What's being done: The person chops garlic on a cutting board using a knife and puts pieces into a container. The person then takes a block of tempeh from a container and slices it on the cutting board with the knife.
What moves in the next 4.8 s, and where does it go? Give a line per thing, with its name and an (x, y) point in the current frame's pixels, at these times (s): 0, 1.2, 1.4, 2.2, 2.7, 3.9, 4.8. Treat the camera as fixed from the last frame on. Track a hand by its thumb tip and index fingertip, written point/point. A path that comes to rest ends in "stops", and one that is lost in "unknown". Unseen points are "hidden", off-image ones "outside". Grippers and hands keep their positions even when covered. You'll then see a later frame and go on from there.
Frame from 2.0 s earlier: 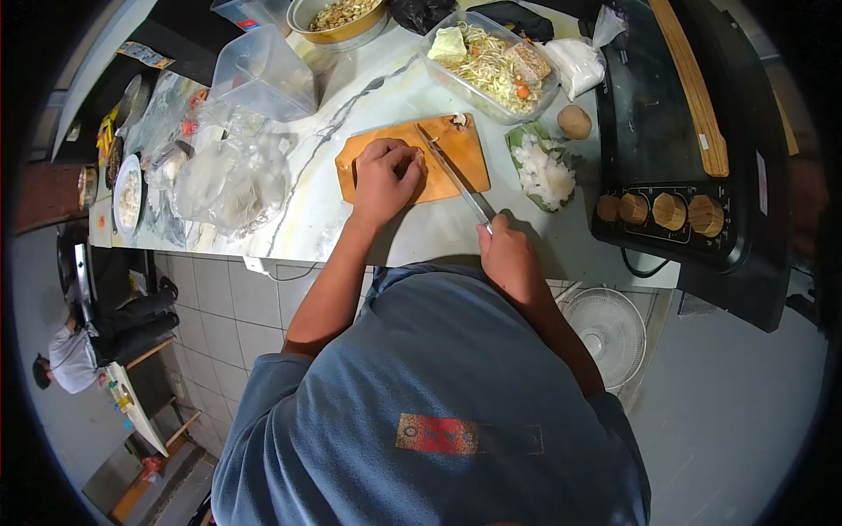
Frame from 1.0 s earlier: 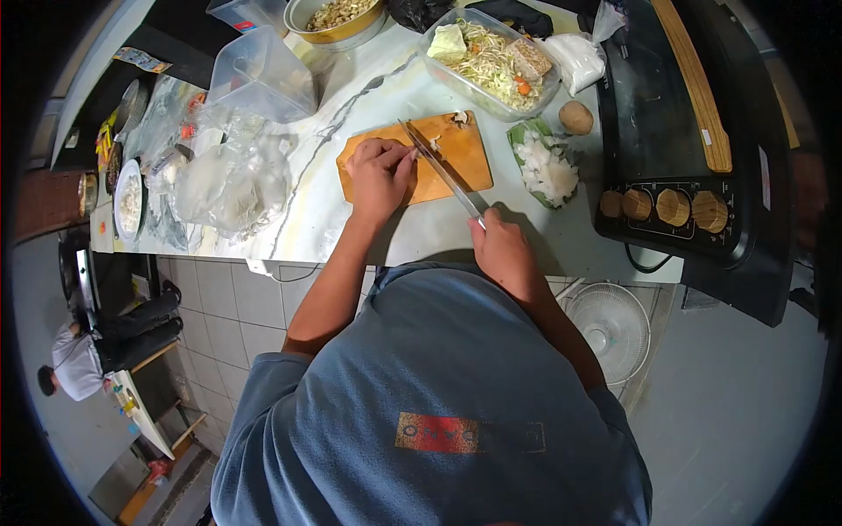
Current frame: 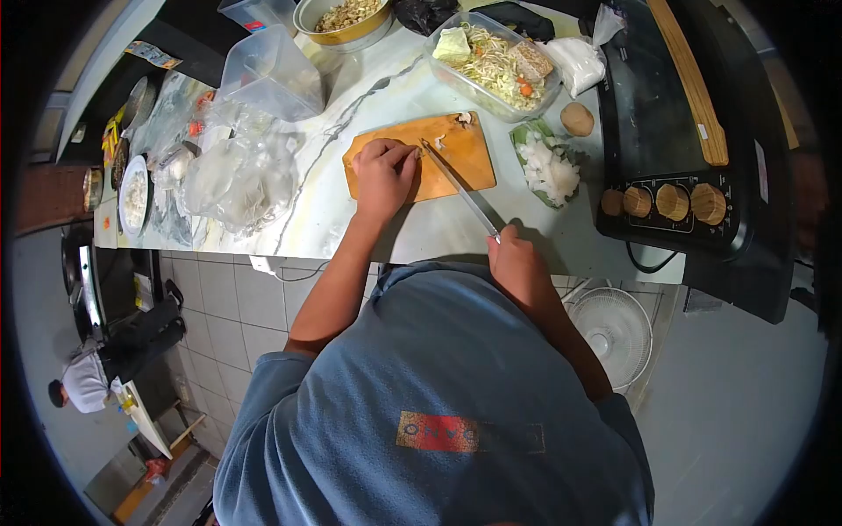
long kitchen knife: (464, 193) (459, 179) (456, 179) (445, 177) (455, 179) (442, 173) (440, 177)
garlic clove and its pieces: (417, 153) (406, 147) (413, 150) (410, 152) (411, 150) (400, 148) (400, 156)
right hand: (488, 240)/(505, 246) (484, 223)/(500, 231) unknown

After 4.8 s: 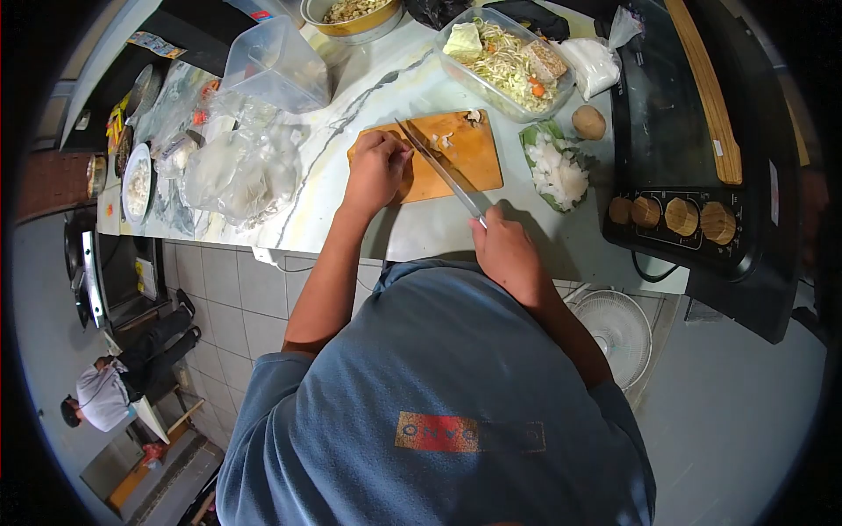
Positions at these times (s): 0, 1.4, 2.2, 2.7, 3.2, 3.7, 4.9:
long kitchen knife: (446, 176) (453, 183) (461, 184) (451, 181) (445, 172) (452, 178) (444, 173)
garlic clove and its pieces: (407, 153) (394, 167) (424, 164) stops
left hand: (406, 154)/(403, 152) (386, 163)/(391, 149) (420, 172)/(420, 158) stops

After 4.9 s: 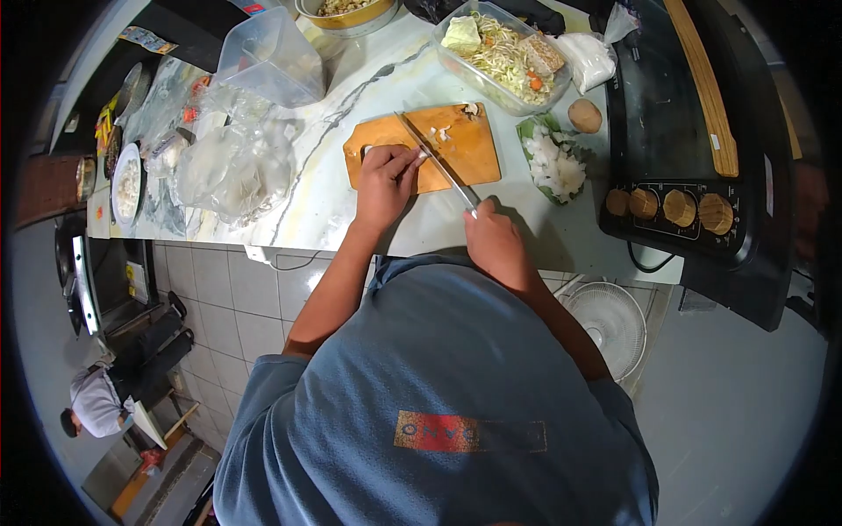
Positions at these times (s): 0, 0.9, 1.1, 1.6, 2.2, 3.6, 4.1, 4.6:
long kitchen knife: (442, 166) (443, 169) (442, 168) (433, 161) (441, 164) (462, 162) (458, 153) (454, 152)
left hand: (418, 161)/(416, 153) (417, 165)/(421, 155) (418, 165)/(420, 155) (416, 165)/(417, 158) (412, 163)/(412, 155) (400, 142)/(393, 121) (402, 155)/(404, 140) (426, 143)/(421, 139)
right hand: (465, 213)/(482, 219) (469, 220)/(485, 224) (467, 219)/(484, 223) (459, 210)/(475, 212) (466, 213)/(482, 214) (491, 200)/(503, 206) (490, 189)/(498, 201) (491, 192)/(497, 203)

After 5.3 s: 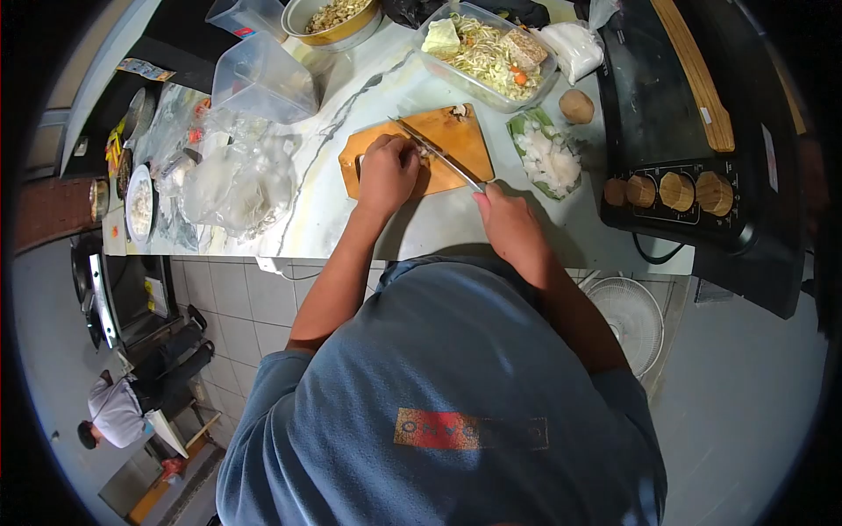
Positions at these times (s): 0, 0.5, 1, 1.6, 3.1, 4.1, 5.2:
long kitchen knife: (443, 156) (448, 158) (445, 154) (443, 157) (449, 152) (458, 161) (468, 151)
left hand: (413, 152)/(410, 148) (401, 154)/(400, 148) (413, 144)/(407, 140) (413, 146)/(408, 144) (420, 137)/(416, 137) (413, 145)/(409, 139) (436, 165)/(413, 136)
right hand: (476, 194)/(488, 202) (487, 200)/(501, 213) (481, 192)/(493, 205) (477, 194)/(491, 205) (476, 195)/(493, 200) (492, 203)/(504, 214) (497, 201)/(510, 213)

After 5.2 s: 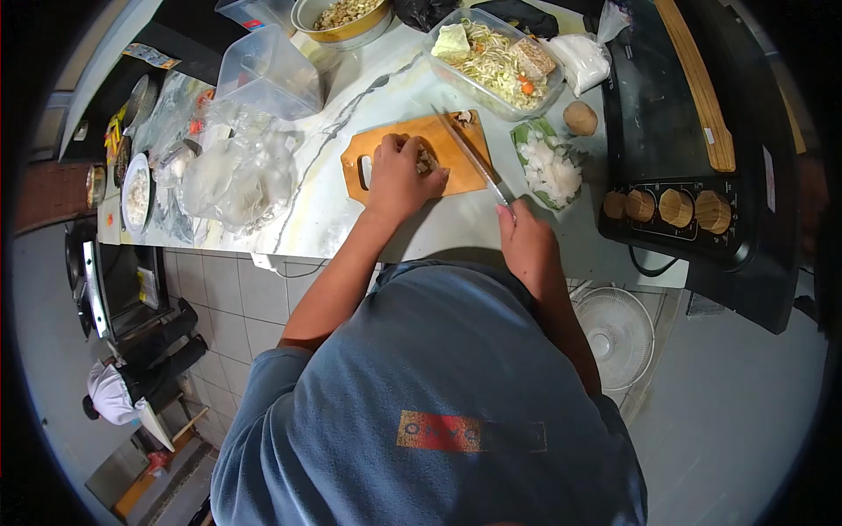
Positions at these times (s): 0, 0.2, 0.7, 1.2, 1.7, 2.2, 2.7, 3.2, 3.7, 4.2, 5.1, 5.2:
long kitchen knife: (472, 158) (483, 156) (489, 159) (507, 175) (484, 167) (481, 162) (477, 159) (482, 159) (482, 161) (488, 163) stops
garlic clove and its pieces: (425, 160) (430, 158) (426, 154) (419, 149) (256, 46) (251, 58) hidden hidden hidden hidden hidden hidden
left hand: (439, 170)/(418, 139) (438, 163)/(430, 144) (424, 153)/(427, 146) (415, 145)/(417, 138) (245, 44)/(253, 38) (249, 57)/(251, 48) (253, 60)/(251, 53) (249, 60)/(251, 51) (294, 67)/(292, 49) (414, 167)/(419, 149) (425, 164)/(420, 153) (419, 159)/(412, 145)
right hand: (498, 209)/(510, 221) (508, 207)/(519, 220) (512, 212)/(523, 223) (529, 231)/(536, 246) (512, 225)/(520, 238) (512, 219)/(522, 235) (506, 212)/(515, 224) (510, 213)/(517, 225) (508, 216)/(515, 228) (512, 217)/(521, 230) stops

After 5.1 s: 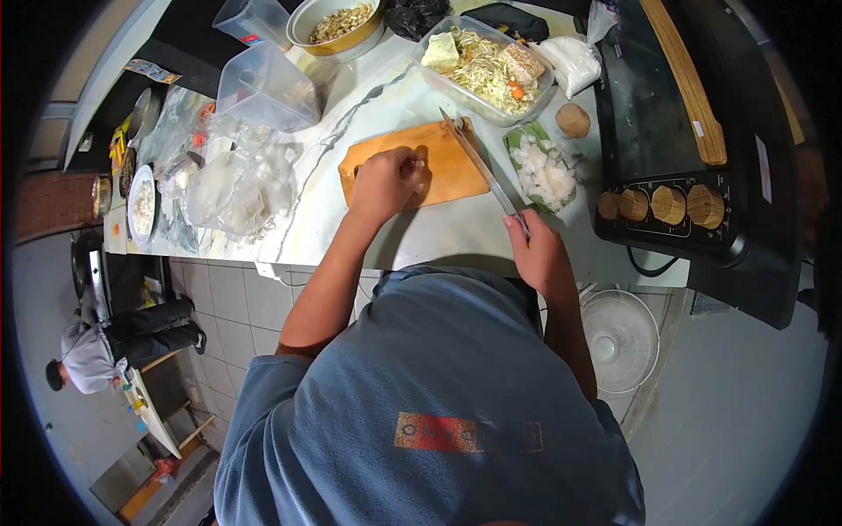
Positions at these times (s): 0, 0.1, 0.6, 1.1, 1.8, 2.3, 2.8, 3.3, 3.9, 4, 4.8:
long kitchen knife: (483, 170) (483, 171) (484, 171) (485, 172) (483, 168) (483, 169) (480, 172) (474, 170) (468, 171) (466, 168) (472, 173)
pinch of chopped garlic: (418, 170) (416, 167) (416, 165) (417, 160) (247, 70) hidden hidden hidden hidden hidden hidden
small garlic bits: hidden hidden hidden hidden (414, 177) (414, 177) (414, 177) (417, 160) (286, 80) (241, 68) hidden
left hand: (419, 172)/(414, 162) (413, 167)/(406, 154) (422, 167)/(418, 149) (415, 157)/(415, 154) (248, 72)/(250, 69) (255, 78)/(247, 62) (406, 172)/(409, 161) (418, 160)/(419, 154) (291, 82)/(291, 79) (243, 66)/(247, 60) (251, 80)/(243, 77)

